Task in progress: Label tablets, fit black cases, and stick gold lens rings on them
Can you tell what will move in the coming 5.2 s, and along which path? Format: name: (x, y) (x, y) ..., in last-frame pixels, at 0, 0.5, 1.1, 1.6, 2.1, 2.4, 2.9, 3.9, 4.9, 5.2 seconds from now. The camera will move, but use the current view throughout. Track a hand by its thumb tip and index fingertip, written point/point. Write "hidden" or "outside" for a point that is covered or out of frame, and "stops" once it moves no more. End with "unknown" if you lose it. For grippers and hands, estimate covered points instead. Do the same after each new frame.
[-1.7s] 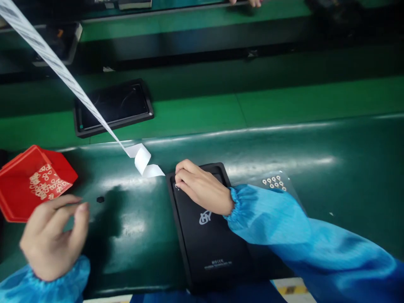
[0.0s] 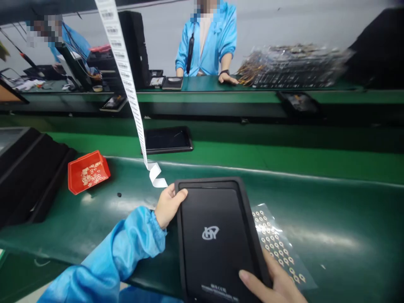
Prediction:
black tablet in black case: (215, 239) (253, 132) (304, 146) stops
black tablet with logo: (167, 140) (167, 140) (179, 139) (205, 180) (184, 239) (184, 239) (184, 239) (195, 215) (208, 245) (202, 223)
black tablet case: (167, 141) (167, 141) (179, 141) (205, 182) (197, 226) stops
white barcode label strip: (128, 84) (128, 84) (128, 36) (127, 58) (127, 70) (136, 91) (139, 107) stops
small barcode label: hidden hidden hidden (140, 211) (140, 211) (157, 215) (182, 251) (184, 253) hidden hidden
left hand: (190, 188)/(189, 187) (144, 168)/(147, 164) (156, 168)/(157, 166) (140, 214)/(144, 198) (152, 208)/(156, 203) (158, 217)/(160, 207) (157, 238)/(165, 231) (177, 236)/(171, 210) (170, 250)/(169, 223) (123, 196)/(122, 189)
right hand: (240, 257)/(235, 232) (255, 137)/(260, 133) (198, 135)/(199, 139) (222, 148)/(220, 151) (169, 210)/(163, 206) (167, 216)/(167, 217) (190, 249)/(189, 256) (206, 252)/(203, 228) (220, 233)/(212, 222) (218, 223)/(219, 211)

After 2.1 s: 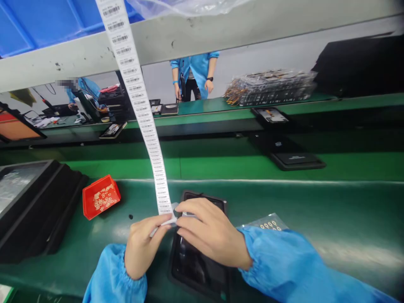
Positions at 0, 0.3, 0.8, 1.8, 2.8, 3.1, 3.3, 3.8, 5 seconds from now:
black tablet with logo: (201, 250) (201, 250) (201, 250) (208, 229) (226, 263) (217, 240) (209, 235) (217, 249) (218, 251)
white barcode label strip: (143, 114) (148, 126) (150, 136) stops
small barcode label: (165, 211) (174, 230) (201, 274) (203, 276) hidden hidden hidden hidden hidden
small black pad: (131, 216) (131, 216) (131, 216) (131, 216) (131, 216) (131, 216) (131, 216) (134, 214) (186, 205)
left hand: (168, 224)/(171, 218) (175, 232)/(175, 222) (174, 261)/(181, 252) (194, 257)/(185, 229) (189, 273)/(184, 243) (136, 217)/(134, 210) (127, 214)/(123, 213) (133, 216)/(133, 212) (190, 215)/(196, 210)
right hand: (185, 223)/(179, 220) (184, 228)/(183, 230) (210, 272)/(209, 280) (226, 274)/(220, 246) (237, 249)/(228, 240) (234, 239)/(233, 227) (226, 239)/(226, 226) (233, 257)/(238, 232) (210, 277)/(209, 246)

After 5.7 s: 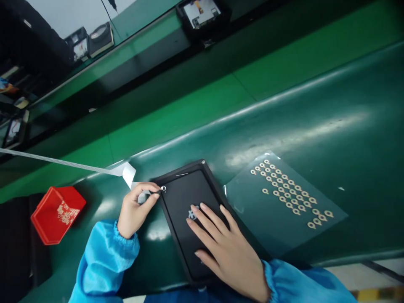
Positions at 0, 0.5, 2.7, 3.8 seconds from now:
small black pad: (157, 192) (160, 185) (113, 208) (113, 208)
gold lens ring: hidden hidden (251, 167) (149, 269)
left hand: (156, 194)/(156, 191) (163, 189)/(162, 190) (113, 221)/(107, 212) (150, 268)/(154, 267)

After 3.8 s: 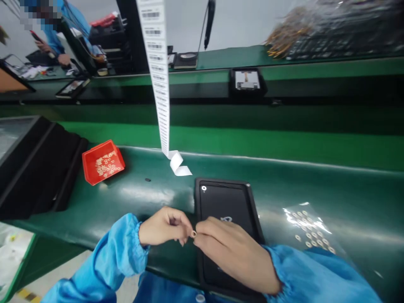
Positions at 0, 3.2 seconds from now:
left hand: (190, 235)/(190, 237) (220, 227)/(232, 219)
right hand: (203, 242)/(193, 246) (302, 247)/(299, 223)

